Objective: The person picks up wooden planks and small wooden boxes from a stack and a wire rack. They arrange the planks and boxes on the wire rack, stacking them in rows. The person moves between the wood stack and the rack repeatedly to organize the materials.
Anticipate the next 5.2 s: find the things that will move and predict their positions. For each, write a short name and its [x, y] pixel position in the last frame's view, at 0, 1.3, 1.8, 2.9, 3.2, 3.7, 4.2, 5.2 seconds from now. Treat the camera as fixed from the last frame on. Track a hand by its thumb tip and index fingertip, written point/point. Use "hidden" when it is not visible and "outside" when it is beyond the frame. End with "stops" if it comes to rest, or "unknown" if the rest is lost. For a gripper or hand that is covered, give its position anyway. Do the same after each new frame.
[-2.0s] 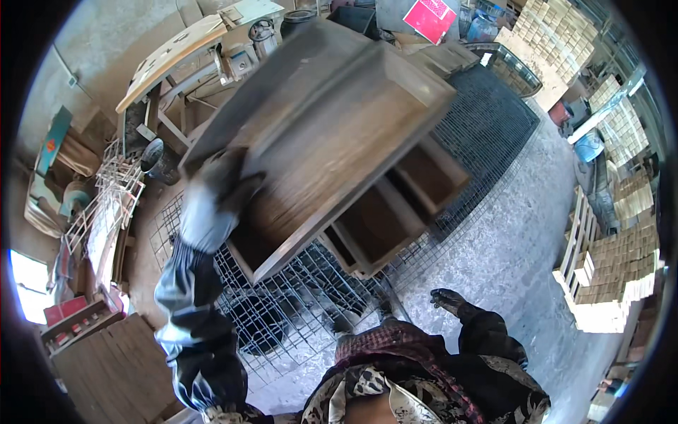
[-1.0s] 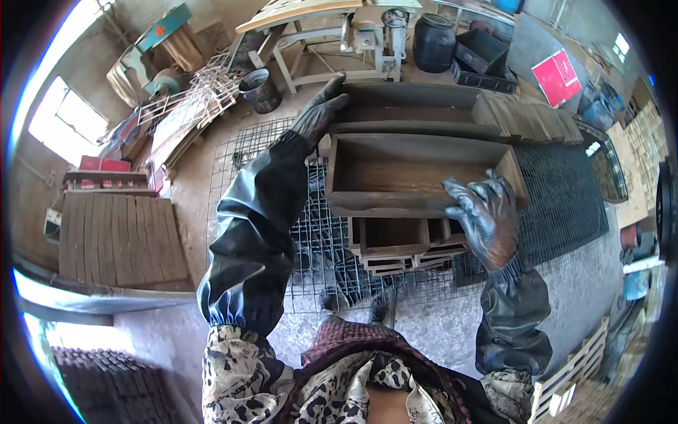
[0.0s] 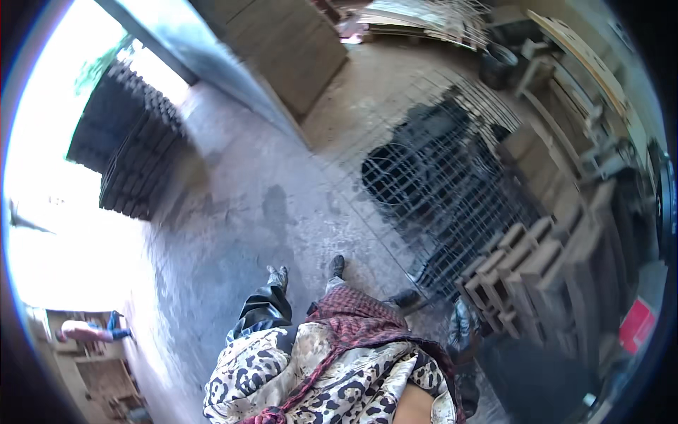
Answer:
left hand: [300, 280]/[296, 273] [236, 170]/[230, 166] [262, 106]/[268, 96] [305, 61]/[304, 66] [359, 24]/[358, 25] [435, 10]/[438, 13] [496, 19]/[502, 23] [570, 103]/[575, 113]
right hand: [463, 313]/[466, 300] [357, 146]/[367, 134] [362, 162]/[379, 158] [413, 91]/[426, 93] [414, 97]/[421, 107] [456, 68]/[461, 72] [447, 75]/[445, 84] [518, 111]/[515, 120]

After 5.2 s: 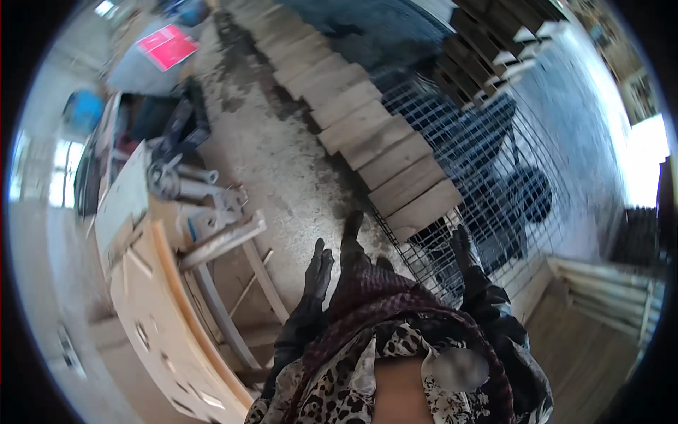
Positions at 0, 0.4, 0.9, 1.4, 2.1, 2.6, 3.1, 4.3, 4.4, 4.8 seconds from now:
long wooden box: [424, 210] [424, 210] [424, 210] [425, 220] [469, 217] [498, 180] [500, 176] [477, 214] [479, 215] [472, 220]
long wooden box: [407, 185] [407, 185] [407, 185] [407, 185] [442, 196] [477, 164] [477, 164] [452, 191] [450, 190] [454, 196]
long wooden box: [394, 161] [394, 161] [394, 161] [394, 161] [422, 165] [460, 141] stops
long wooden box: [376, 143] [376, 143] [376, 143] [376, 143] [401, 136] [442, 118] stops
long wooden box: [355, 127] [355, 127] [355, 127] [355, 127] [373, 108] [419, 96] [418, 99] stops
left hand: [331, 257]/[323, 240] [341, 190]/[335, 183] [317, 144]/[310, 144] [312, 137]/[309, 143] [364, 84]/[360, 92] [383, 123]/[375, 117] [397, 126]/[398, 108] [425, 198]/[424, 189] [424, 198]/[421, 189] [427, 206]/[423, 195]
right hand: [455, 238]/[458, 227] [418, 266]/[420, 263] [410, 246]/[417, 249] [414, 237]/[417, 239] [474, 245]/[471, 244] [493, 222]/[479, 222] [474, 188]/[482, 192] [468, 241]/[473, 234] [472, 244]/[478, 234] [463, 245]/[469, 239]

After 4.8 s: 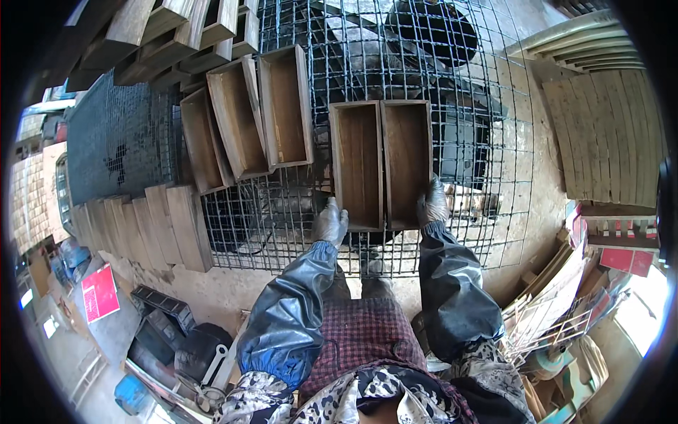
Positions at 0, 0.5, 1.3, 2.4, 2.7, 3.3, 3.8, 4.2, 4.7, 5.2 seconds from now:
long wooden box: [407, 164] [414, 106] [414, 106] [414, 106] [414, 106] [414, 106] hidden hidden hidden hidden
long wooden box: [357, 165] [354, 107] [354, 107] [354, 107] [354, 107] [354, 107] hidden hidden hidden hidden
long wooden box: [285, 107] [285, 107] [353, 163] [385, 204] [387, 200] [380, 204] [380, 204] [380, 204] [380, 204] hidden
long wooden box: [238, 119] [238, 119] [287, 130] [383, 147] [383, 140] [382, 140] [382, 140] [382, 140] [382, 140] hidden
long wooden box: [206, 141] [206, 141] [206, 141] [206, 141] [206, 141] [206, 141] [206, 141] [209, 155] [326, 162] [427, 176]
long wooden box: [189, 228] [189, 228] [189, 228] [189, 228] [189, 228] [189, 228] [189, 228] [190, 227] [166, 239] [341, 173]
left hand: [345, 211]/[330, 202] [327, 203]/[309, 183] [297, 202]/[283, 191] [310, 168]/[304, 165] [316, 160]/[308, 154] [276, 193]/[258, 182] [196, 270]/[209, 261] [188, 275]/[203, 260] [199, 271]/[194, 265] [356, 256]/[359, 255]
right hand: [427, 189]/[427, 174] [429, 185]/[448, 170] [432, 251]/[443, 238] [470, 174]/[462, 157] [470, 167]/[465, 151] [449, 164]/[457, 140] [242, 157]/[253, 146] [241, 182]/[244, 183] [366, 224]/[373, 211] [443, 231]/[453, 221]

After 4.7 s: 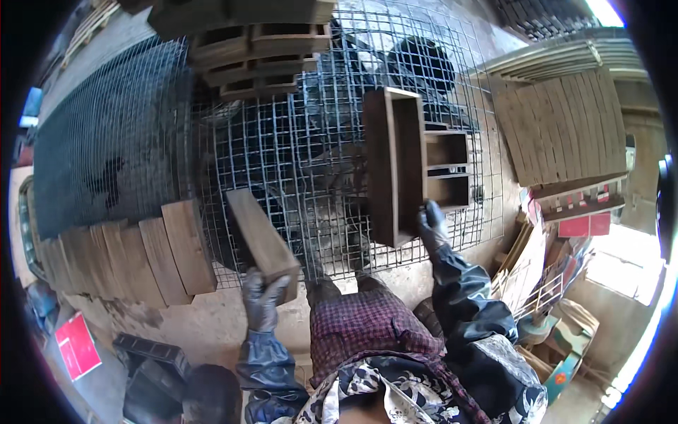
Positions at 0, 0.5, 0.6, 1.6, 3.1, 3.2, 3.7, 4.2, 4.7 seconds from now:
long wooden box: [395, 166] [446, 175] [440, 174] [453, 174] stops
long wooden box: [262, 242] [404, 174] [403, 174] [415, 177] stops
long wooden box: [190, 247] [190, 247] [190, 247] [190, 247] [233, 272] [255, 285] [311, 253] [306, 201] [303, 209]
long wooden box: [163, 261] [163, 261] [163, 261] [163, 261] [198, 291] [214, 298] [257, 249] [263, 200] [267, 199]
long wooden box: [140, 266] [140, 266] [140, 266] [140, 266] [163, 297] [176, 301] [203, 243] [225, 182] [225, 182]
long wooden box: [119, 261] [119, 261] [119, 261] [119, 261] [133, 288] [144, 288] [159, 240] [187, 190] [187, 190]
long wooden box: [101, 263] [101, 263] [101, 263] [101, 263] [107, 286] [115, 280] [122, 235] [157, 190] [157, 190]
left hand: [286, 276]/[277, 271] [413, 237]/[416, 235] [410, 236]/[412, 231] [204, 307]/[196, 305] [114, 317]/[121, 314] [117, 310]/[127, 312] [128, 240]/[137, 246] [196, 280]/[200, 275] [171, 314]/[176, 312]
right hand: [419, 211]/[421, 201] [458, 213]/[464, 205] [456, 211]/[459, 204] [328, 231]/[318, 208] [237, 282]/[250, 282] [259, 293]/[269, 288] [338, 236]/[322, 249] [295, 230]/[302, 222] [269, 232]/[293, 212]

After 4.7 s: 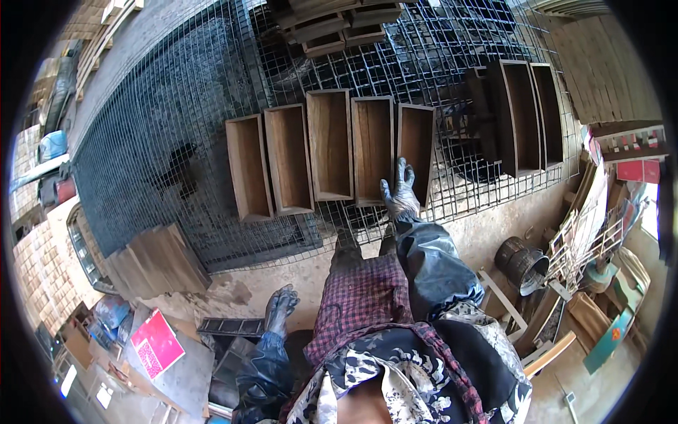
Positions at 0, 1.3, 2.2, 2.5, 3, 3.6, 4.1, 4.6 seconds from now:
long wooden box: [415, 155] [540, 160] [529, 146] [531, 145] [552, 146] stops
long wooden box: [373, 151] [533, 105] [531, 90] [539, 98] stops
long wooden box: [329, 145] [329, 145] [329, 145] [329, 145] [329, 145] [331, 144] [330, 151] [346, 144]
left hand: [288, 293]/[290, 288] [526, 134]/[501, 123] [494, 99]/[483, 106] [503, 103]/[488, 110] [464, 121]/[435, 107] [280, 208]/[255, 195] [268, 216]/[245, 199] [271, 233]/[245, 219]
right hand: [384, 183]/[406, 160] [564, 131]/[556, 118] [565, 146]/[568, 137] [567, 140]/[569, 131] [592, 163]/[600, 153] [346, 176]/[362, 153] [346, 177]/[351, 155] [321, 187]/[328, 182]

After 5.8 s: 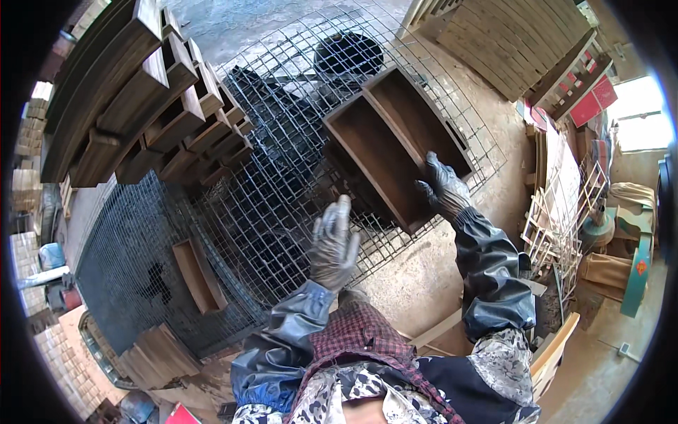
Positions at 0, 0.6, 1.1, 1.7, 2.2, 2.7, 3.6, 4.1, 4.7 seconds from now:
long wooden box: [418, 119] [422, 129] [403, 141] hidden hidden hidden hidden hidden hidden
long wooden box: [377, 161] [383, 157] [372, 175] hidden hidden hidden hidden hidden hidden
long wooden box: [173, 353] [173, 353] [173, 353] [173, 353] [173, 353] [173, 353] [178, 346] [202, 351] [211, 330]
long wooden box: [167, 354] [167, 354] [167, 354] [167, 354] [167, 354] [167, 354] [165, 351] [179, 353] [190, 335]
long wooden box: [157, 358] [157, 358] [157, 358] [157, 358] [157, 358] [157, 358] [156, 355] [163, 352] [174, 340]
long wooden box: hidden hidden hidden [156, 358] [156, 358] [156, 358] [155, 359] [165, 354] [174, 344]
long wooden box: hidden hidden hidden [151, 363] [151, 363] [151, 363] [151, 365] [161, 367] [167, 353]
long wooden box: hidden hidden hidden [146, 368] [146, 368] [146, 368] [145, 372] [156, 377] [157, 360]
left hand: [352, 234]/[345, 200] [415, 233]/[413, 199] [313, 279]/[292, 258] [199, 387]/[189, 392] [255, 410]/[254, 416] [186, 403]/[192, 401] [162, 386]/[167, 382] [158, 398]/[162, 394] [164, 383]/[166, 380]
right hand: [423, 182]/[432, 154] [464, 148]/[460, 131] [448, 135]/[441, 112] [199, 341]/[186, 326] [192, 363]/[179, 354] [193, 370]/[191, 355] [189, 360]/[195, 352] [207, 371]/[215, 360] [213, 350]/[220, 339]

